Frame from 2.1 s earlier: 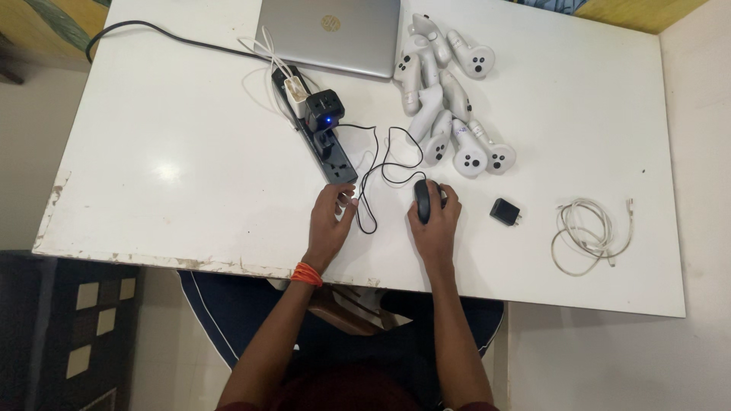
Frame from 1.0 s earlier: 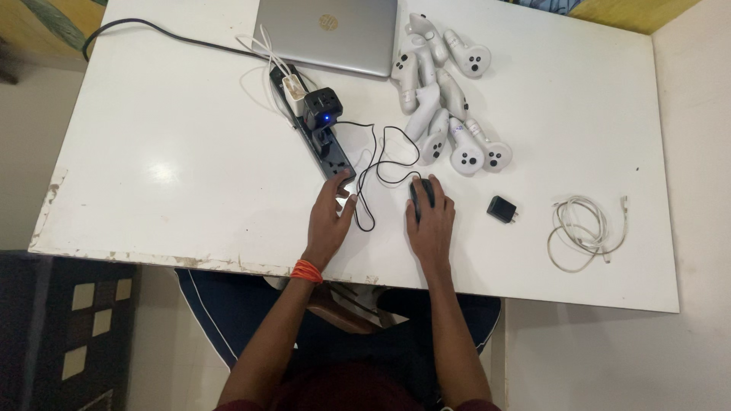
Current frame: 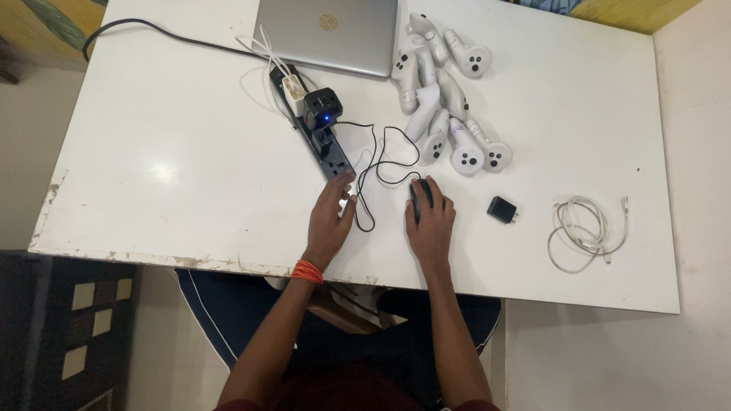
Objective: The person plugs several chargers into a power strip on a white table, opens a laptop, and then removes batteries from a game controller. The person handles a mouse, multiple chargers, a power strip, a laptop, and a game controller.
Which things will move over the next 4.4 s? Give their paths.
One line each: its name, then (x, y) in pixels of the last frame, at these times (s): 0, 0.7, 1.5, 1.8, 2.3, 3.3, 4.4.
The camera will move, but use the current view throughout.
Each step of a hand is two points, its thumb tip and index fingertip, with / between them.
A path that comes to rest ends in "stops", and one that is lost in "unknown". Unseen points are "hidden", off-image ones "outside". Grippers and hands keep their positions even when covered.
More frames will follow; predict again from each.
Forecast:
black power strip with plugged-in chargers: (313, 123) (310, 124) (288, 130) (283, 133) (266, 136) (257, 136) (236, 133)
black wired mouse: (421, 198) (416, 195) (379, 183) (369, 173) (347, 160) (303, 147) (274, 126)
left hand: (355, 198)/(353, 177) (353, 190)/(352, 172) (310, 199)/(311, 185) (309, 197)/(305, 191) (285, 194)/(282, 188) (305, 187)/(282, 171) (336, 180)/(323, 159)
right hand: (408, 205)/(414, 181) (403, 208)/(408, 182) (366, 201)/(387, 173) (356, 191)/(380, 163) (339, 185)/(358, 152) (311, 183)/(316, 143) (348, 152)/(359, 135)

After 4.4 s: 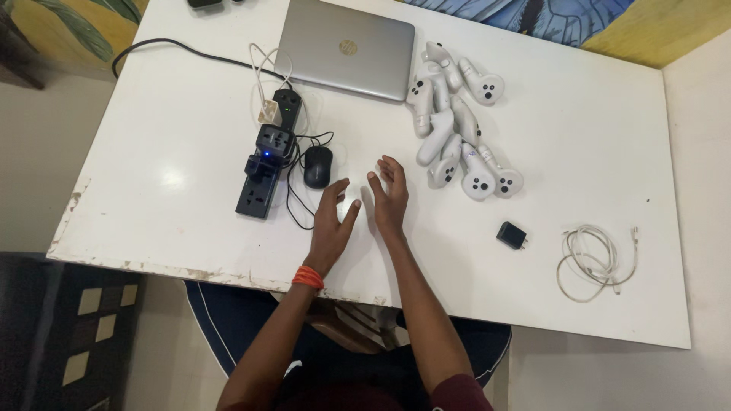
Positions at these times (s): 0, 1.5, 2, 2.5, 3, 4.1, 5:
pile of white game controllers: (459, 123) (455, 107) (459, 110) (479, 114) (495, 117) (506, 123) (506, 123)
silver HP laptop: (347, 48) (347, 48) (347, 48) (347, 48) (347, 48) (351, 53) (377, 81)
left hand: (358, 201)/(347, 180) (354, 111)/(329, 85) (358, 119)/(341, 96) (351, 110)/(331, 86) (349, 108)/(327, 85) (341, 108)/(317, 85) (330, 116)/(298, 93)
right hand: (371, 174)/(383, 157) (399, 100)/(414, 83) (405, 101)/(418, 83) (431, 101)/(444, 84) (446, 108)/(464, 91) (379, 97)/(375, 76) (409, 133)/(428, 110)

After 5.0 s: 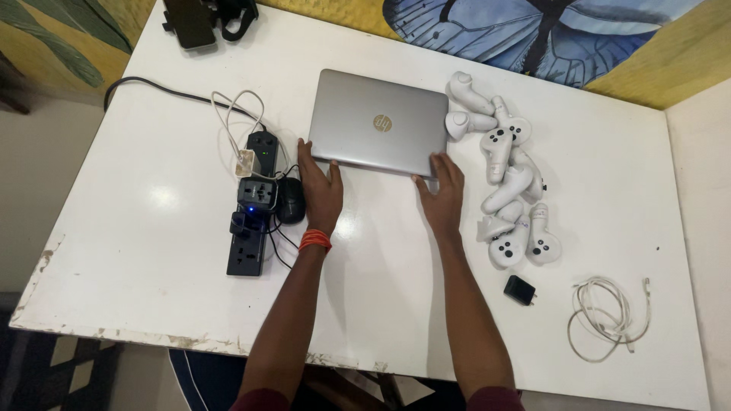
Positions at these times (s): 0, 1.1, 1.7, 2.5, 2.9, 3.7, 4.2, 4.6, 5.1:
silver HP laptop: (380, 123) (390, 146) (394, 147) (391, 151) (384, 146) (388, 114) (387, 113) (385, 108) (387, 104)
left hand: (334, 162)/(301, 139) (336, 186)/(315, 161) (330, 200)/(314, 160) (350, 189)/(334, 174) (350, 188)/(338, 180) (356, 186)/(347, 186) stops
right hand: (415, 179)/(434, 155) (441, 201)/(452, 180) (434, 192)/(459, 173) (453, 163)/(473, 153) (458, 124)/(483, 134) (474, 58)/(489, 79) (449, 95)/(474, 73) (442, 100)/(474, 73) (440, 96)/(471, 57)

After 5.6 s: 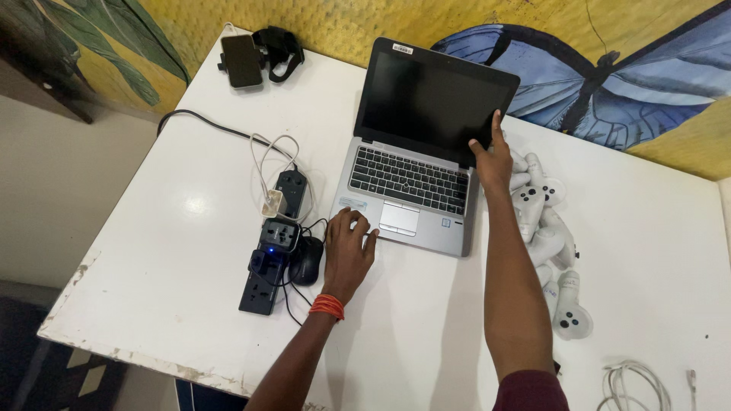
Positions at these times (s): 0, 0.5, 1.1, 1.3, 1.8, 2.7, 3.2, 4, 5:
black USB wall charger: (556, 368) (556, 368) (556, 368) (556, 368) (556, 368) (556, 368) (556, 368) (546, 377) (499, 356)
left hand: (376, 232)/(368, 228) (382, 240)/(368, 226) (382, 240)/(371, 220) (382, 241)/(370, 220) (382, 241)/(369, 219) (384, 243)/(372, 222) (381, 255)/(372, 234) (468, 337)/(469, 324) (489, 379)/(491, 335)
right hand: (472, 142)/(500, 110) (462, 151)/(497, 136) (497, 140)/(488, 135) (496, 139)/(491, 135) (498, 144)/(491, 139) (488, 186)/(484, 179) (483, 296)/(479, 283) (542, 367)/(552, 362) (493, 351)/(506, 341)

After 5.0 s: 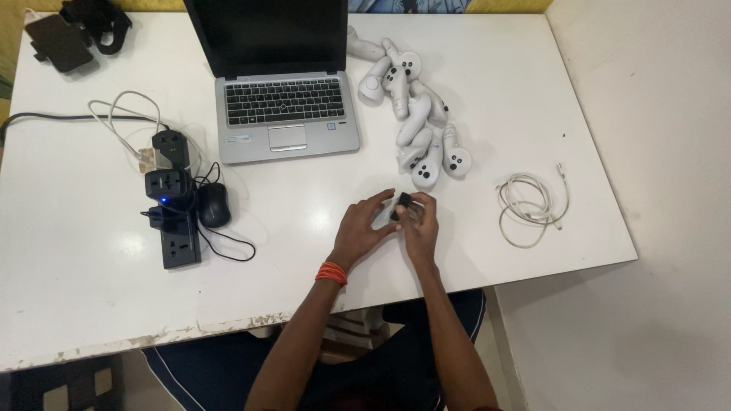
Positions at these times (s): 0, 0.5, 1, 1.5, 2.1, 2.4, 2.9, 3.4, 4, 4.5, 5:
black USB wall charger: (401, 207) (426, 216) (490, 206) (471, 205) (457, 212) (441, 208) (375, 197) (370, 202) stops
white USB cable: (529, 205) (529, 205) (529, 205) (515, 219) (518, 207) (539, 208) (515, 203) (514, 202) (512, 203) stops
left hand: (400, 228)/(391, 194) (437, 233)/(429, 204) (500, 225)/(495, 194) (482, 221)/(475, 194) (470, 220)/(470, 199) (454, 216)/(451, 192) (380, 205)/(373, 188) (373, 211)/(367, 192) (380, 211)/(369, 194) (365, 210)/(365, 191) (366, 211)/(372, 196)
right hand: (398, 207)/(409, 196) (463, 211)/(463, 207) (557, 209)/(557, 206) (548, 191)/(561, 186) (579, 155)/(581, 156) (513, 148)/(496, 143) (389, 203)/(390, 190) (391, 206)/(387, 202) (387, 211)/(386, 208) (380, 213)/(375, 204) (384, 210)/(382, 203)

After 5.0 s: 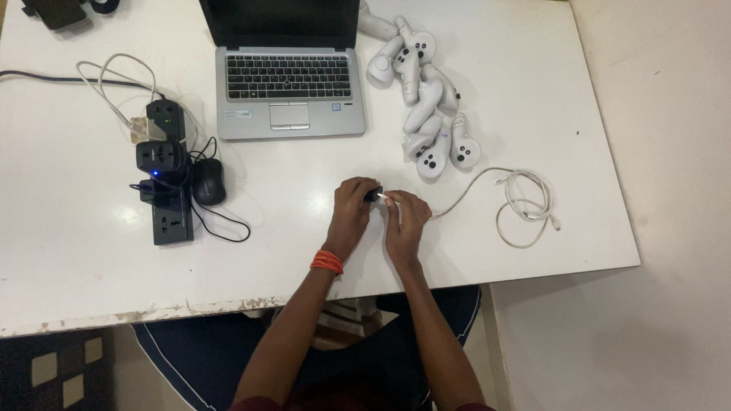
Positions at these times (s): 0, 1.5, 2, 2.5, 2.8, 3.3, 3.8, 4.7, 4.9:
black USB wall charger: (372, 194) (368, 199) (366, 198) (362, 187) (360, 189) (354, 186) (344, 186) (321, 186) (322, 183)
white USB cable: (516, 202) (516, 203) (514, 203) (518, 203) (520, 204) (503, 208) (489, 213) (452, 186) (444, 190)
left hand: (368, 201)/(377, 185) (383, 207)/(372, 194) (381, 208)/(371, 196) (375, 193)/(371, 176) (380, 194)/(375, 176) (353, 167)/(352, 168) (367, 166)/(363, 155) (308, 111)/(310, 111) (330, 134)/(319, 115)
right hand: (388, 201)/(387, 193) (389, 200)/(387, 195) (388, 200)/(386, 195) (408, 192)/(410, 186) (400, 189)/(399, 181) (425, 178)/(426, 169) (428, 151)/(423, 138) (452, 134)/(453, 125) (424, 139)/(424, 124)

